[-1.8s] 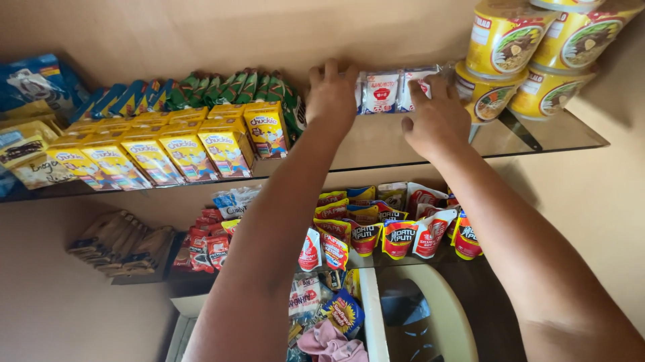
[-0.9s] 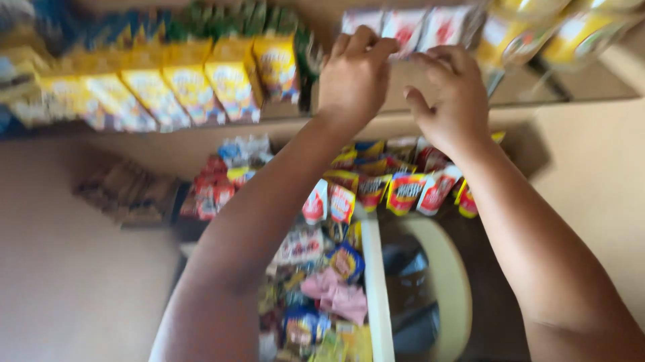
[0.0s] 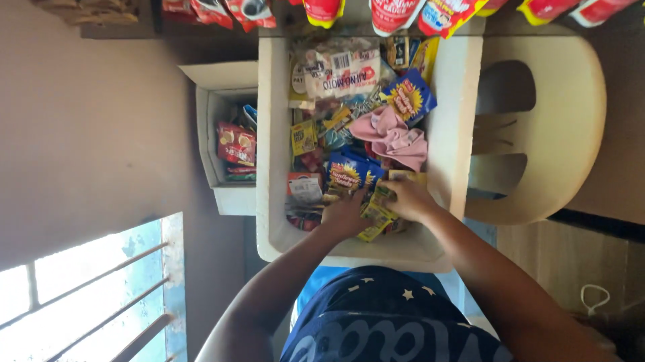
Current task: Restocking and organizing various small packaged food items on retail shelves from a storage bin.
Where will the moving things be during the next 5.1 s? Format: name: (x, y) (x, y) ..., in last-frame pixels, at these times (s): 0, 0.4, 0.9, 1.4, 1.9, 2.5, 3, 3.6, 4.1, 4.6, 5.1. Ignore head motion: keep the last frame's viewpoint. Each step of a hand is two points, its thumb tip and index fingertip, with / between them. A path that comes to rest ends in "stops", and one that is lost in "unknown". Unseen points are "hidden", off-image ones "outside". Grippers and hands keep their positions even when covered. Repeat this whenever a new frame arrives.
pink cloth: (391, 137) (383, 135) (384, 178) (408, 166) (425, 150) (348, 142) (439, 112) (424, 139) (385, 118) (382, 167) (377, 246)
large clear Ajinomoto bag: (341, 70) (341, 70) (341, 70) (341, 70) (354, 68) (353, 123) (345, 150) (370, 145) (506, 154) (394, 151) (377, 122)
left hand: (374, 221)/(364, 187) (358, 174)/(354, 167) (364, 149)/(356, 134) (397, 146)/(394, 134) (349, 84)/(330, 69) (345, 139)/(348, 130) (318, 176)/(320, 144) (359, 200)/(359, 163) (427, 274)/(442, 263) (370, 175)/(378, 146) (369, 163)/(374, 133)
right hand: (380, 205)/(379, 184) (390, 161)/(396, 132) (400, 151)/(392, 145) (423, 147)/(405, 131) (426, 142)/(419, 137) (337, 153)/(336, 141) (448, 71)/(441, 70) (442, 96)/(417, 68) (502, 102)/(438, 70) (462, 80)/(442, 71) (355, 201)/(352, 171)

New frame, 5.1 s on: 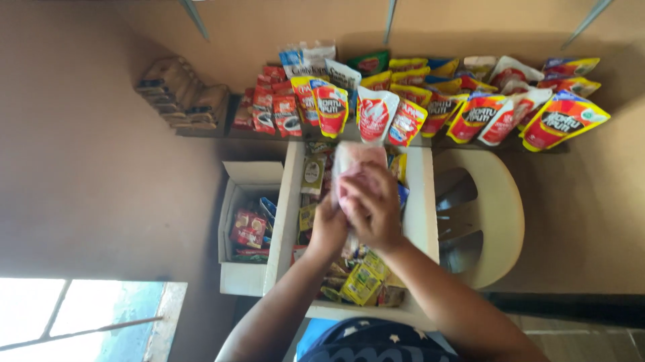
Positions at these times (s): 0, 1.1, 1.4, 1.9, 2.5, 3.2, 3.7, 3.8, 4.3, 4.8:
pink cloth: (357, 193) (373, 175) (355, 217) (372, 213) (391, 208) stops
large clear Ajinomoto bag: (358, 181) (336, 182) (332, 183) (341, 183) (486, 96) outside outside outside outside outside
left hand: (354, 206)/(357, 187) (313, 179)/(338, 167) (310, 185)/(335, 175) (321, 181)/(336, 173) (406, 106)/(386, 42) outside outside outside outside outside
right hand: (346, 196)/(345, 179) (368, 167)/(367, 158) (349, 216)/(345, 203) (344, 235)/(361, 183) (525, 137)/(514, 79) outside outside outside outside outside

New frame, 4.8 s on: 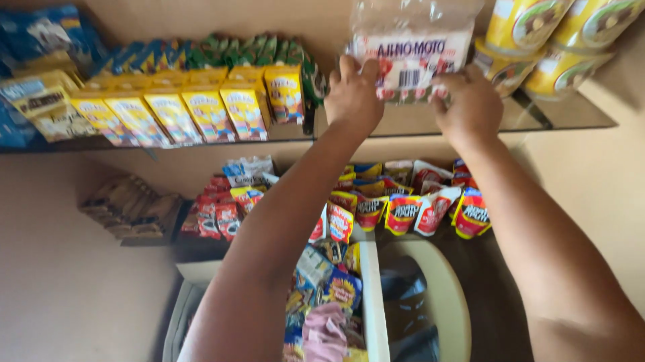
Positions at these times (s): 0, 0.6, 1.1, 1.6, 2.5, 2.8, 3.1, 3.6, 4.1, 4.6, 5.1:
pink cloth: (326, 333) (326, 333) (325, 336) (337, 329) outside outside (353, 356) (365, 350) (356, 333) (308, 353) (308, 353)
yellow Magic Sarap sachet strip: outside outside outside outside outside outside outside outside (298, 305) (302, 295) (298, 296)
yellow and brown seasoning packet: hidden hidden hidden hidden hidden outside (285, 346) (269, 331) stops
left hand: (373, 101)/(377, 70) (340, 253)/(339, 243) outside outside/(303, 352) outside outside (284, 358)/(285, 352) outside (289, 302)/(292, 296) (286, 295)/(282, 292) (267, 286)/(275, 289)
right hand: (435, 99)/(436, 84) (353, 252)/(353, 245) outside/(311, 344) (339, 338)/(342, 322) outside outside outside/(351, 341) (362, 352)/(362, 332) (351, 338)/(348, 312) (315, 337)/(326, 278) (339, 281)/(326, 262)

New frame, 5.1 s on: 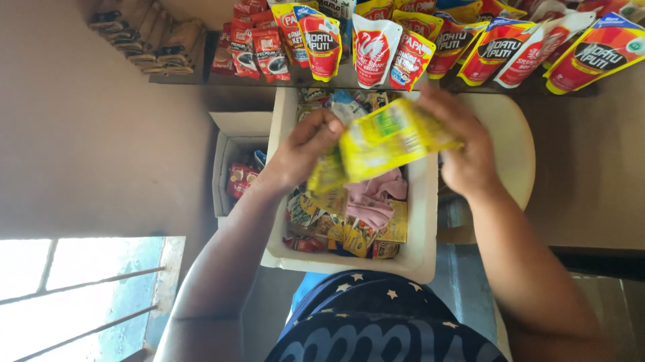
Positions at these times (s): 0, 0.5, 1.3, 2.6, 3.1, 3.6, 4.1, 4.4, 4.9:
yellow Magic Sarap sachet strip: (383, 141) (393, 130) (383, 146) (395, 112) (418, 90) (389, 120) (425, 98) (398, 106) (388, 117)
left hand: (337, 126)/(343, 132) (402, 189)/(360, 111) (365, 133)/(372, 104) (364, 106)/(374, 101) (372, 157)/(367, 139) (358, 108)/(372, 100) (376, 159)/(374, 145) (351, 108)/(358, 98) (343, 125)/(361, 86)
right hand: (436, 128)/(423, 101) (419, 105)/(408, 87) (445, 114)/(422, 59) (414, 92)/(419, 53) (458, 68)/(442, 49) (418, 93)/(404, 66) (478, 62)/(455, 41) (446, 78)/(426, 70) (416, 102)/(413, 67)

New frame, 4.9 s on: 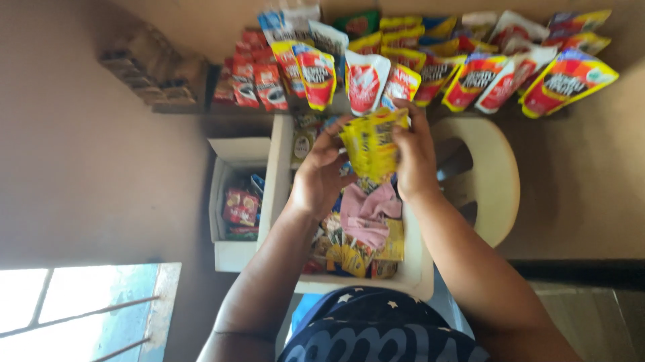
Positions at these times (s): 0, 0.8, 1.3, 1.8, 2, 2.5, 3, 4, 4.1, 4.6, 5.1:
pink cloth: (369, 212) (365, 218) (350, 168) (371, 184) (360, 217) (351, 202) stops
yellow Magic Sarap sachet strip: (373, 146) (316, 193) (329, 175) (365, 177) (326, 146) (446, 67) outside outside outside outside outside
left hand: (333, 154)/(349, 119) (295, 182)/(322, 182) (346, 174)/(336, 164) (377, 181)/(356, 159) (340, 149)/(315, 126) (467, 82)/outside outside outside outside outside outside
right hand: (397, 133)/(394, 103) (357, 230)/(354, 222) (348, 163)/(345, 151) (396, 161)/(377, 161) (357, 195)/(352, 180) (457, 101)/(465, 25) outside outside outside outside outside

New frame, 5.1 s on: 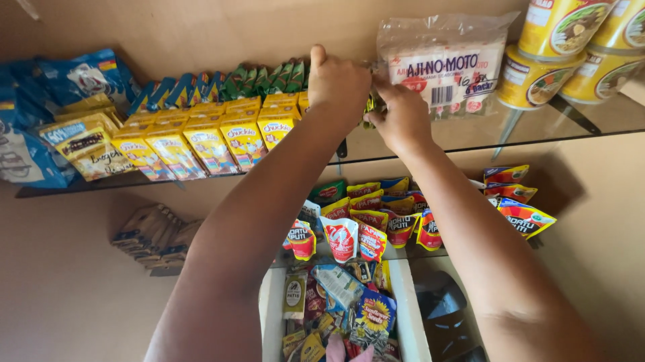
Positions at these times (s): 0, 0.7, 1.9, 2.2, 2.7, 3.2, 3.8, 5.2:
pink cloth: (347, 351) (347, 351) (347, 351) outside outside (342, 347) outside outside
left hand: (351, 90)/(351, 87) (353, 91)/(350, 88) (329, 351)/(330, 347) outside outside (321, 338)/(327, 334) outside (319, 360)/(319, 354)
right hand: (368, 117)/(369, 77) (367, 111)/(378, 87) outside/(337, 358) outside outside (345, 332)/(320, 328) outside outside

